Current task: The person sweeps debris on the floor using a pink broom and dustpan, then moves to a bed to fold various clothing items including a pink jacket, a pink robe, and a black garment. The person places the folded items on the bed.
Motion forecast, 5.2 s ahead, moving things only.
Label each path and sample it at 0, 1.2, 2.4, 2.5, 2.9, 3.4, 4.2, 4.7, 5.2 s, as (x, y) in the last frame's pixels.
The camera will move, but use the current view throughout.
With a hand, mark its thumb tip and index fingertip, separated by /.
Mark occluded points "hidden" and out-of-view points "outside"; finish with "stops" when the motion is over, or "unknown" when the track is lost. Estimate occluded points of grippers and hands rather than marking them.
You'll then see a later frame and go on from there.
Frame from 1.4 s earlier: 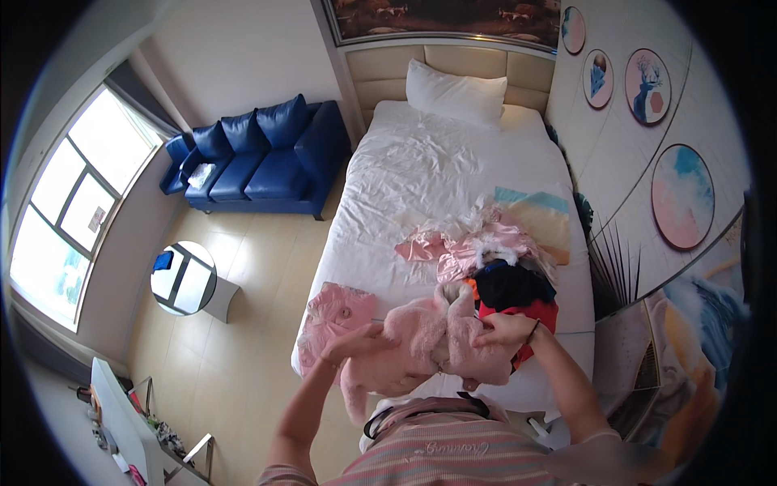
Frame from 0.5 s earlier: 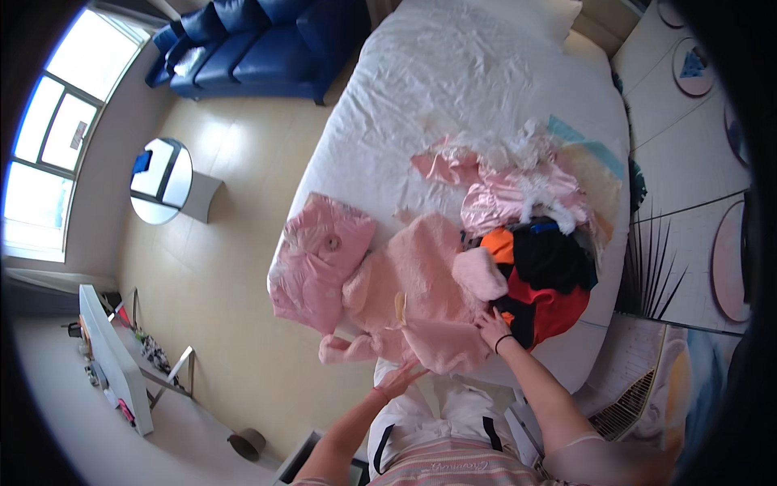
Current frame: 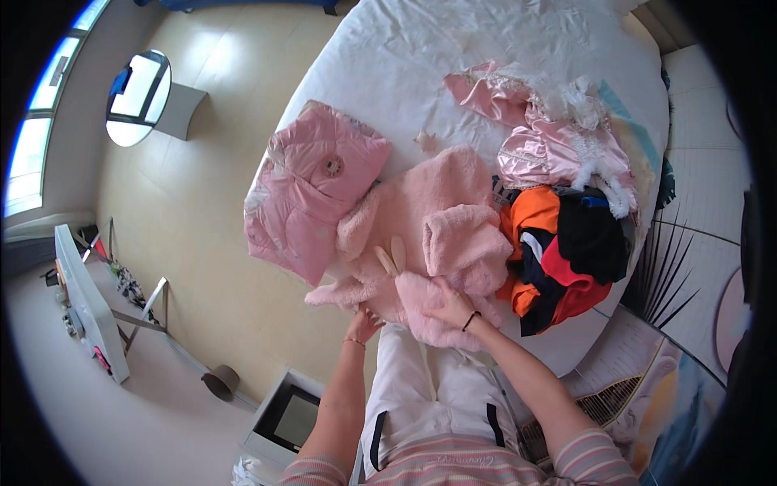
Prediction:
fluffy pink hooded jacket: (419, 249) (433, 257) (438, 259) (440, 257) (442, 260) (435, 248) (437, 252) (440, 244) (436, 242)
left hand: (363, 299)/(373, 299) (314, 336)/(320, 324) (434, 328)/(430, 303) (443, 337)/(449, 313) (481, 359)/(485, 327) (416, 298)/(409, 297) (420, 333)/(410, 321) (425, 326)/(415, 312) (434, 323)/(428, 301)
right hand: (428, 312)/(434, 293) (564, 209)/(562, 196) (486, 305)/(484, 298) (510, 317)/(516, 316) (522, 328)/(507, 325) (479, 314)/(484, 307) (496, 294)/(496, 283) (497, 290)/(491, 275) (502, 290)/(498, 277)

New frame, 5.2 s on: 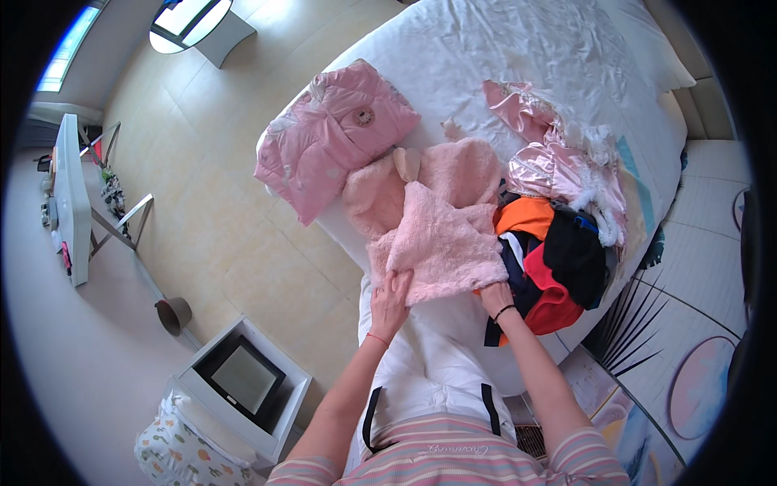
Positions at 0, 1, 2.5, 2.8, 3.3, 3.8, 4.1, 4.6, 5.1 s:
fluffy pink hooded jacket: (431, 222) (429, 222) (431, 228) (427, 249) (432, 256) (437, 264) (438, 267) (437, 268) (431, 249)
left hand: (408, 297)/(409, 273) (380, 269)/(399, 257) (395, 221)/(399, 213) (410, 314)/(410, 283) (400, 305)/(415, 283) (464, 312)/(462, 276) (473, 316)/(462, 280) (456, 277)/(460, 267) (398, 256)/(408, 258)
right hand: (479, 287)/(477, 275) (481, 240)/(460, 236) (483, 217)/(487, 194) (480, 254)/(472, 232) (485, 281)/(490, 264) (504, 315)/(515, 302) (480, 326)/(475, 321) (480, 317)/(463, 310) (450, 251)/(442, 249)

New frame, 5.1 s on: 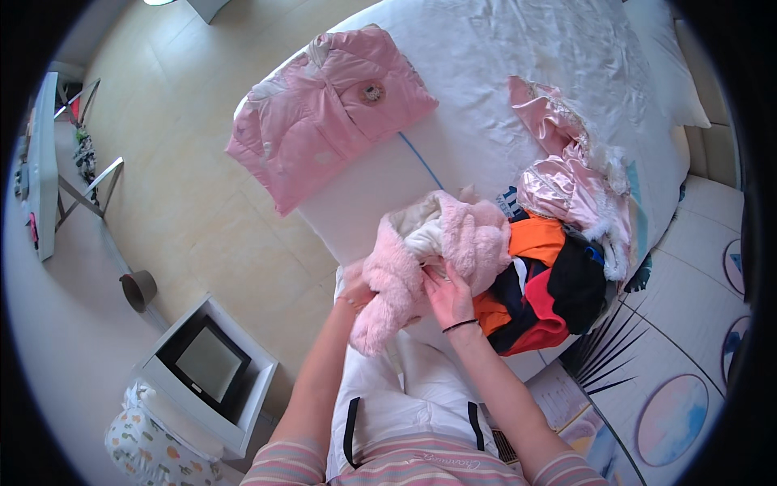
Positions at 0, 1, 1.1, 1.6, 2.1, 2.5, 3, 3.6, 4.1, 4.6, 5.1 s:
fluffy pink hooded jacket: (425, 255) (415, 248) (417, 249) (417, 244) (337, 138) (321, 117) (317, 106) (313, 112) (313, 110) (324, 128) (322, 106)
left hand: (386, 257)/(396, 257) (334, 255)/(330, 260) (343, 268)/(330, 264) (348, 268)/(348, 263) (238, 192)/(255, 196) (249, 152)/(263, 165) (238, 149)/(224, 150) (280, 75)/(280, 85) (262, 93)/(275, 80) (287, 135)/(287, 119) (290, 141)/(284, 108)
right hand: (450, 265)/(439, 258) (476, 206)/(495, 204) (480, 212)/(497, 204) (481, 221)/(491, 205) (429, 77)/(449, 75) (382, 54)/(407, 55) (372, 42)/(402, 38) (354, 78)/(387, 44) (362, 84)/(393, 52) (364, 90)/(389, 62) (353, 82)/(379, 50)

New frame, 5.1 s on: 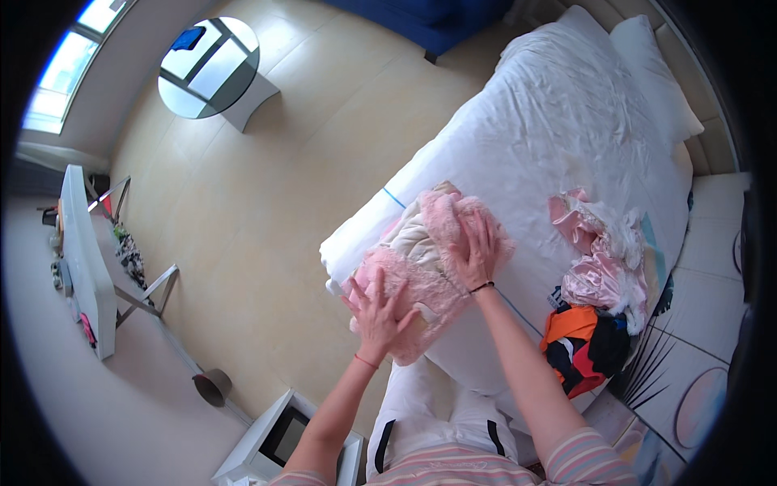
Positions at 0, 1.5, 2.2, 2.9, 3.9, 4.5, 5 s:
fluffy pink hooded jacket: (427, 273) (466, 293) stops
pink satin dress with white fur collar: (597, 259) (601, 268) (555, 410) (592, 451) (639, 419) (658, 369) (694, 378)
left hand: (414, 310)/(403, 283) (417, 323)/(419, 295) (564, 426)/(573, 431) outside unknown
right hand: (447, 249)/(463, 219) (604, 294)/(611, 300) (544, 471)/(540, 468) (621, 468)/(644, 454) unknown

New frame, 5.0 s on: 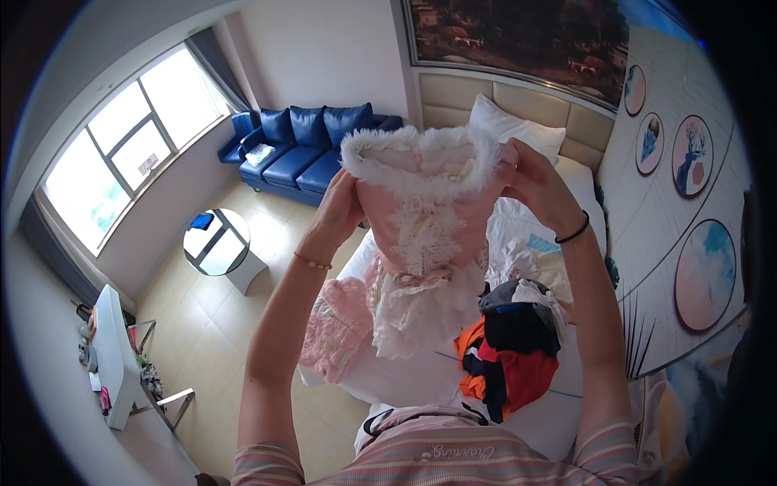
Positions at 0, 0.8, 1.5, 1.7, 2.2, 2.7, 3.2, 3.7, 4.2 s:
pink satin dress with white fur collar: (425, 237) (433, 218) (425, 215) (428, 225) (427, 183) (417, 326) (413, 375) (415, 359) (419, 363)
left hand: (358, 162)/(374, 154) (391, 173)/(393, 166) (372, 150)/(385, 157) (380, 156)/(398, 161) (371, 141)/(397, 144) (392, 373)/(390, 374) (394, 414)/(401, 415) (380, 347)/(377, 350) (416, 386)/(413, 382)
right hand: (497, 170)/(488, 157) (495, 174)/(492, 166) (485, 183)/(486, 169) (479, 184)/(480, 169) (478, 169)/(472, 148) (435, 380)/(434, 375) (440, 423)/(438, 416) (444, 341)/(456, 332) (444, 375)/(453, 376)

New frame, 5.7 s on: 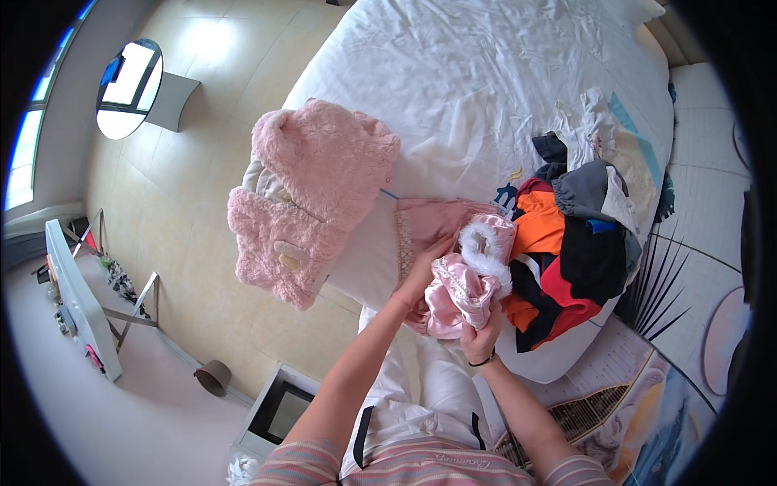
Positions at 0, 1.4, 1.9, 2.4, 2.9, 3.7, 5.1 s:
pink satin dress with white fur collar: (459, 267) (436, 250) (444, 247) (442, 247) (442, 248) (438, 248) (359, 283)
left hand: (446, 255)/(451, 242) (392, 245)/(397, 244) (409, 243)/(404, 242) (394, 247)/(393, 253) (397, 264)/(393, 270) (395, 229)/(383, 227) (319, 381)/(318, 358)
right hand: (463, 314)/(482, 293) (453, 255)/(464, 239) (489, 246)/(495, 254) (488, 250)/(494, 251) (494, 259)/(504, 261) (486, 248)/(500, 238) (508, 271)/(491, 232)

